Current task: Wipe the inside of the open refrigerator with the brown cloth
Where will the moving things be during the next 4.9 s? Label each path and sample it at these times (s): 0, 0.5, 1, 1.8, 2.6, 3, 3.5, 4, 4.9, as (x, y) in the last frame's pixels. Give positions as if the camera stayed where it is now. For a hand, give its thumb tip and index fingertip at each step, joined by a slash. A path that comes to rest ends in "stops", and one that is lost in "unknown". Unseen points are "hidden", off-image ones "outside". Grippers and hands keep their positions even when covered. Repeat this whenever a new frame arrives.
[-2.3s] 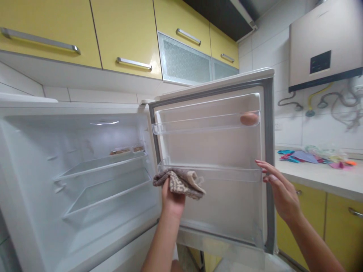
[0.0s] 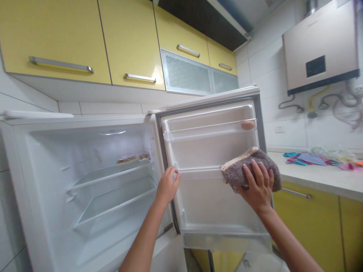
brown patterned cloth: (250, 168) (248, 181) (240, 163) (188, 170) (233, 171) (186, 171) (196, 169) (226, 164) (229, 152)
left hand: (179, 174)/(180, 174) (179, 173)/(180, 173) (177, 174)/(180, 173) (175, 175)/(177, 174) (173, 176)/(176, 171) (174, 175)/(168, 164) (176, 174)/(171, 165) (175, 175)/(176, 172) (176, 174)/(177, 172)
right hand: (237, 180)/(244, 167) (254, 175)/(257, 173) (236, 170)/(243, 155) (193, 171)/(188, 171) (235, 169)/(227, 171) (189, 172)/(184, 169) (202, 171)/(196, 169) (238, 160)/(226, 160) (239, 153)/(224, 149)

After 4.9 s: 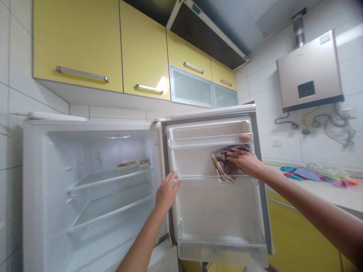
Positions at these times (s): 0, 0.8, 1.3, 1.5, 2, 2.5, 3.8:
brown patterned cloth: (230, 162) (189, 161) (223, 163) (238, 161) (224, 158) (224, 157) (182, 160)
right hand: (238, 163)/(225, 159) (189, 169)/(183, 169) (223, 170)/(225, 174) (237, 168)/(238, 173) (232, 160)/(222, 153) (232, 160)/(231, 153) (177, 162)/(179, 159)

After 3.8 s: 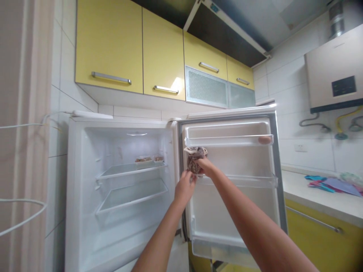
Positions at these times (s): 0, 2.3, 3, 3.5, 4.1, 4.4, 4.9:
brown patterned cloth: (196, 159) (266, 140) (191, 146) (196, 143) (213, 144) (251, 144) (230, 144)
left hand: (195, 178)/(195, 179) (192, 178)/(193, 178) (179, 168)/(179, 156) (193, 152)/(194, 134) (218, 149)/(224, 137) (262, 153)/(271, 141) (235, 150)/(242, 141)
right hand: (191, 160)/(192, 157) (250, 152)/(257, 137) (195, 153)/(183, 147) (212, 149)/(203, 141) (272, 136)/(264, 132) (280, 134)/(268, 131) (282, 134)/(268, 131)

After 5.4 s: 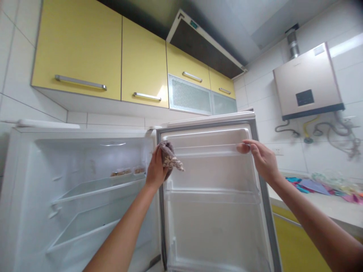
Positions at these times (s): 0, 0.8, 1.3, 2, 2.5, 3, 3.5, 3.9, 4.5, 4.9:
brown patterned cloth: (169, 158) (190, 143) (203, 148) (203, 149) (185, 145) (217, 143) (228, 141) (198, 144) (175, 148) (177, 150)
left hand: (167, 163)/(163, 148) (185, 146)/(188, 139) (199, 151)/(203, 145) (198, 152)/(203, 149) (184, 142)/(187, 144) (218, 140)/(217, 142) (230, 140)/(229, 142) (198, 142)/(201, 144) (174, 150)/(181, 150) (174, 154)/(178, 152)
right hand: (252, 146)/(244, 143) (250, 147)/(243, 144) (248, 147)/(241, 144) (245, 150)/(242, 145) stops

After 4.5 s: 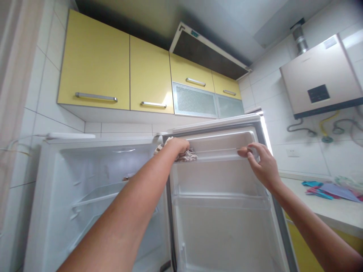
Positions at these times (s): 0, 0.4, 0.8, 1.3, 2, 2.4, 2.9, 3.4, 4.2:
brown patterned cloth: (180, 152) (183, 154) hidden hidden (211, 159) (190, 158) (173, 160) (199, 161) (246, 163)
right hand: (249, 154)/(247, 147) (249, 154)/(247, 147) (249, 153)/(247, 146) (249, 154)/(248, 147) (249, 154)/(248, 146) (249, 154)/(248, 147) (250, 155)/(248, 146) (250, 155)/(248, 147) (261, 149)/(250, 147)

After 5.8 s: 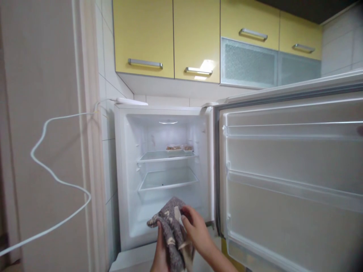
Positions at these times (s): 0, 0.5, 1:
left hand: (167, 221)/(183, 218) (172, 223)/(184, 224) (166, 216)/(175, 215)
right hand: (181, 218)/(180, 209) (172, 225)/(170, 218) (173, 216)/(168, 220)

